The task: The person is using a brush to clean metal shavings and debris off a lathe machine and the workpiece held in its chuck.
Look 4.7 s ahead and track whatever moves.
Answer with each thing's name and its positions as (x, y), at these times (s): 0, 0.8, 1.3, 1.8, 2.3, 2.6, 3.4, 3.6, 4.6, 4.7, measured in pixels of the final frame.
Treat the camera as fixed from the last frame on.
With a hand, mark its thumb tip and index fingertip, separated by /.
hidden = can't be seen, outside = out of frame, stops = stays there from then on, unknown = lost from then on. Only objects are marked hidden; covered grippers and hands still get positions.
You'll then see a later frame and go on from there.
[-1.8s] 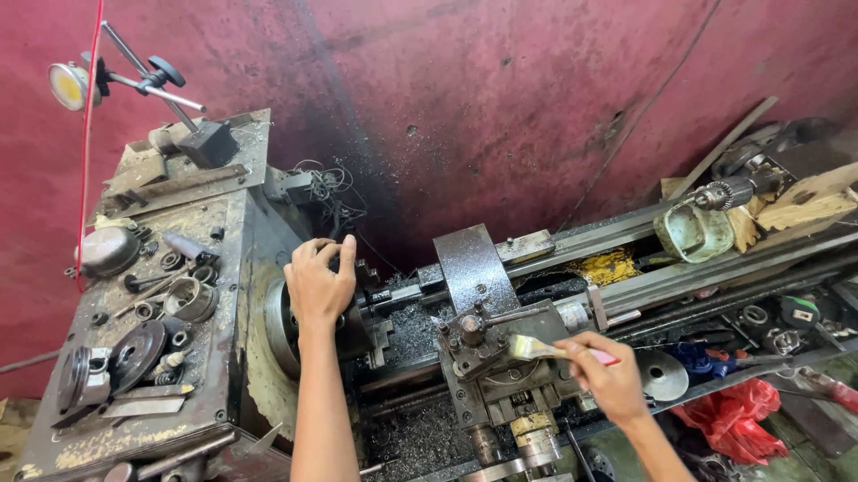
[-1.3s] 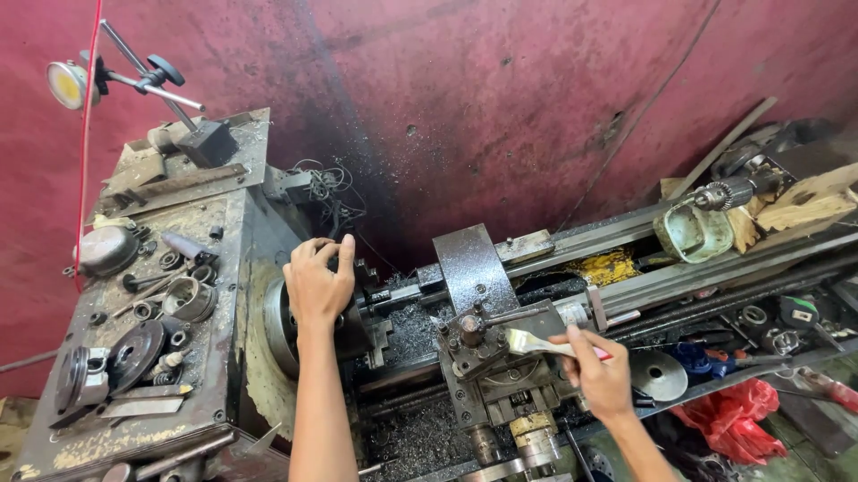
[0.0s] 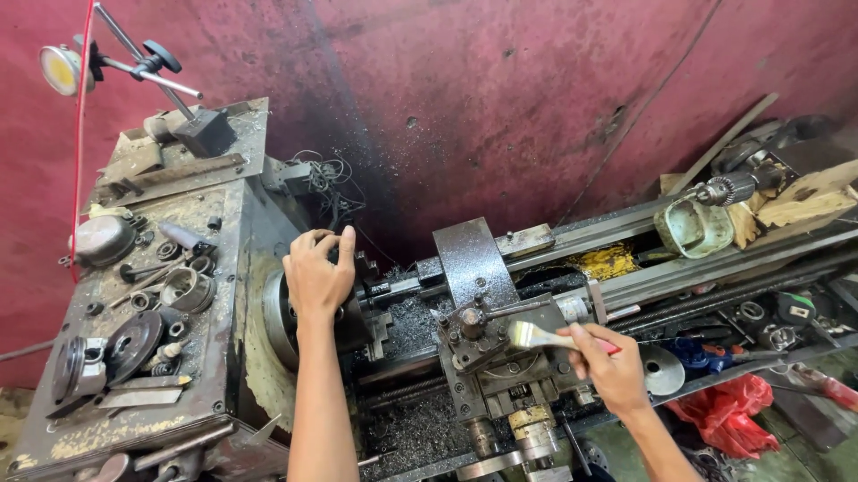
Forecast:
red-handled paintbrush: (559, 341) (550, 343) (557, 367) (562, 353) (541, 369) (550, 374) (530, 368) (557, 349) (535, 365) (547, 354)
right hand: (573, 335)/(554, 338) (561, 344)/(545, 337) (571, 360)/(555, 364) (582, 354)/(566, 349) (560, 365)/(542, 365) (567, 368)/(551, 373) (547, 360)/(531, 364) (580, 344)/(560, 346) (553, 355)/(538, 361) (568, 345)/(550, 350)

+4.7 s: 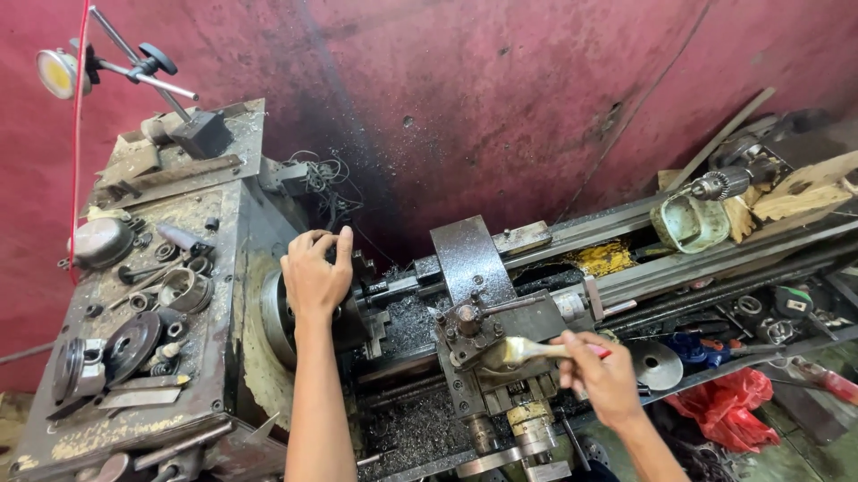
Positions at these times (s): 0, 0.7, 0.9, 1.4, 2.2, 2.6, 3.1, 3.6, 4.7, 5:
red-handled paintbrush: (544, 351) (568, 346) (536, 366) (551, 369) (533, 369) (552, 367) (576, 319) (570, 343) (489, 381) (461, 383)
right hand: (564, 341)/(547, 346) (589, 336)/(574, 342) (560, 353)/(546, 359) (567, 358)/(555, 361) (550, 378)/(535, 365) (576, 363)/(559, 361) (588, 338)/(582, 316) (593, 359)/(578, 339) (493, 394)/(483, 378) (464, 393)/(464, 383)

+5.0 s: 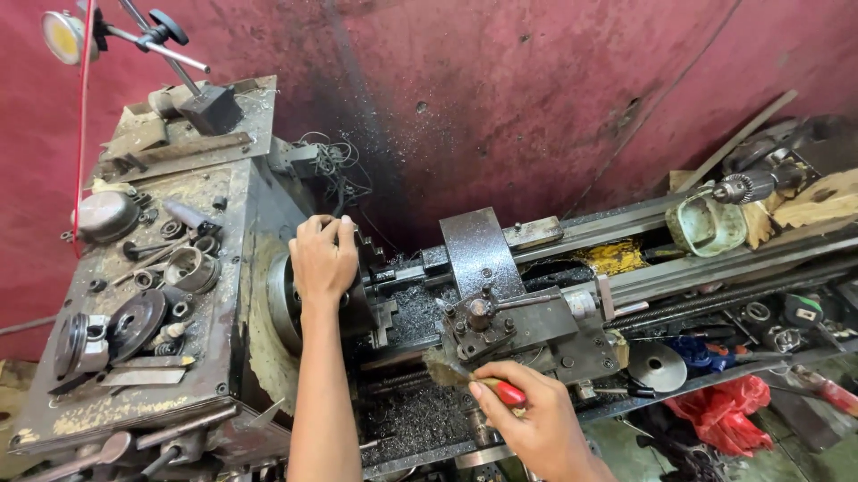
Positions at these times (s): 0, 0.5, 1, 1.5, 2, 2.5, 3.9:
red-handled paintbrush: (472, 380) (454, 369) (462, 389) (456, 383) (457, 368) stops
right hand: (475, 391)/(474, 381) (479, 403)/(460, 395) (461, 428)/(469, 418) (457, 432)/(464, 422) (465, 418)/(466, 408) (463, 408)/(459, 396) (446, 393)/(445, 359)

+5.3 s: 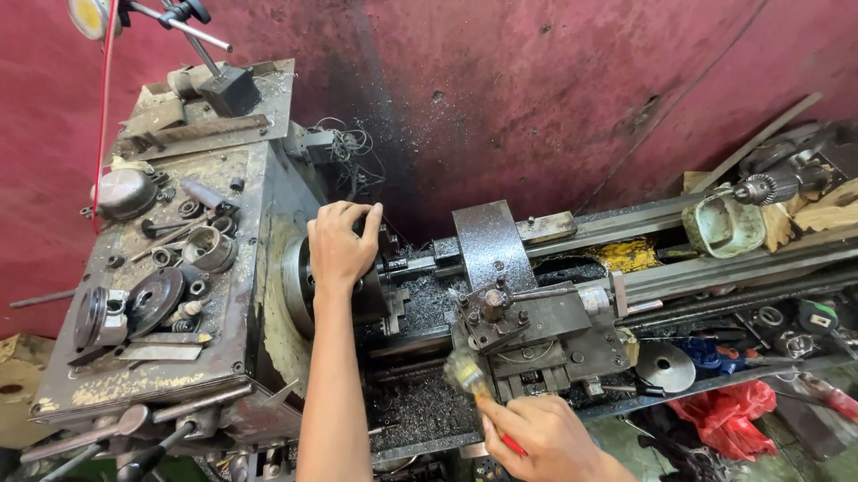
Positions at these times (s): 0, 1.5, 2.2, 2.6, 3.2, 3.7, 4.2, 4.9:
red-handled paintbrush: (483, 398) (415, 347) (425, 299) (413, 297) (411, 276) (420, 286) (414, 284) (417, 300)
right hand: (486, 423)/(477, 401) (419, 362)/(404, 341) (411, 313)/(412, 298) (404, 309)/(403, 295) (408, 273)/(409, 277) (413, 288)/(425, 301) (411, 293)/(424, 301) (411, 308)/(418, 316)

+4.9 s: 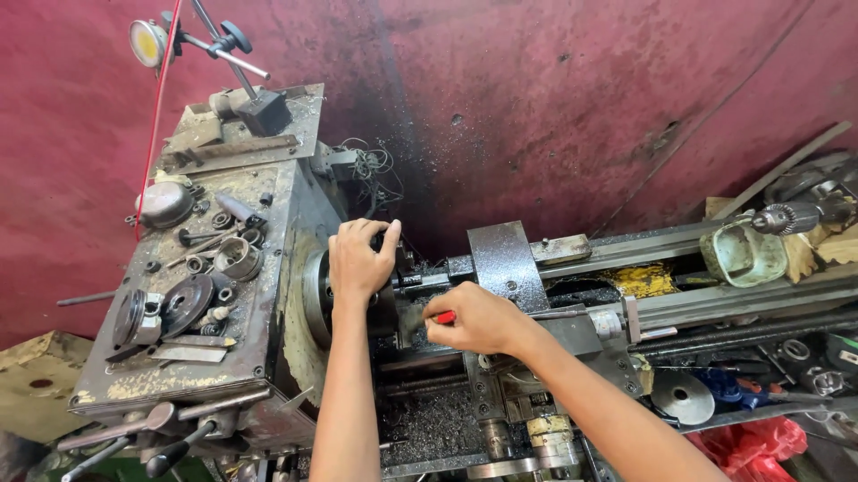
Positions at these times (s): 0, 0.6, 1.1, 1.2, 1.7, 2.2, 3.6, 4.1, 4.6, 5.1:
red-handled paintbrush: (429, 317) (431, 304) (427, 304) (428, 314) (436, 318) (431, 322) (432, 312) (431, 313) (438, 304) (436, 299)
left hand: (397, 224)/(392, 232) (397, 223)/(391, 233) (396, 225)/(391, 234) (395, 224)/(392, 236) (396, 224)/(393, 236) (396, 225)/(393, 236) (395, 225)/(393, 237) (396, 228)/(392, 238) (391, 244)/(395, 243) (391, 255)/(392, 244)
right hand: (423, 324)/(429, 332) (429, 310)/(431, 313) (425, 309)/(425, 310) (423, 319)/(426, 322) (430, 325)/(432, 334) (426, 325)/(426, 325) (427, 316)/(430, 323) (431, 320)/(430, 325) (441, 306)/(433, 315) (439, 299)/(438, 309)

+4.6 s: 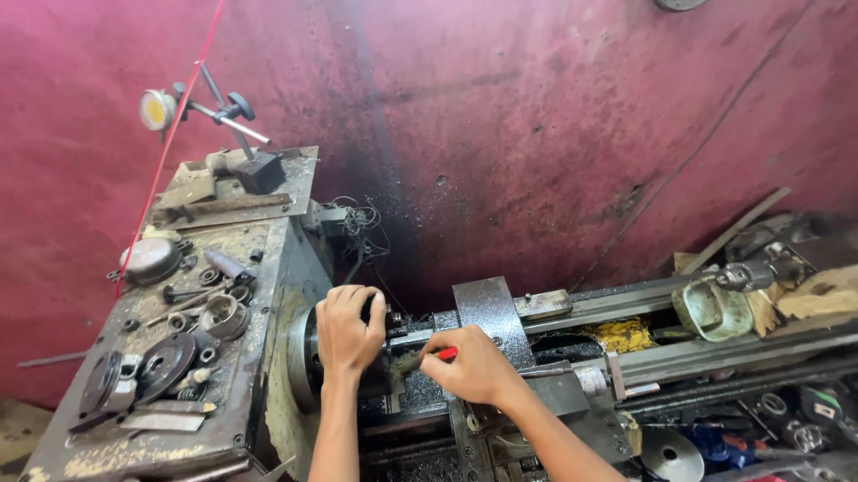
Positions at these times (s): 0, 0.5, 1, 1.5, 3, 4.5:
red-handled paintbrush: (425, 359) (423, 353) (422, 350) (435, 337) (419, 340) (418, 356)
left hand: (379, 298)/(382, 297) (378, 309)/(379, 298) (371, 338)/(378, 316) (382, 366)/(378, 336) (359, 297)/(354, 283) (381, 276)/(379, 284)
right hand: (429, 361)/(420, 370) (427, 353)/(425, 364) (422, 350)/(417, 355) (434, 334)/(426, 346) (420, 345)/(416, 341) (419, 360)/(417, 361)

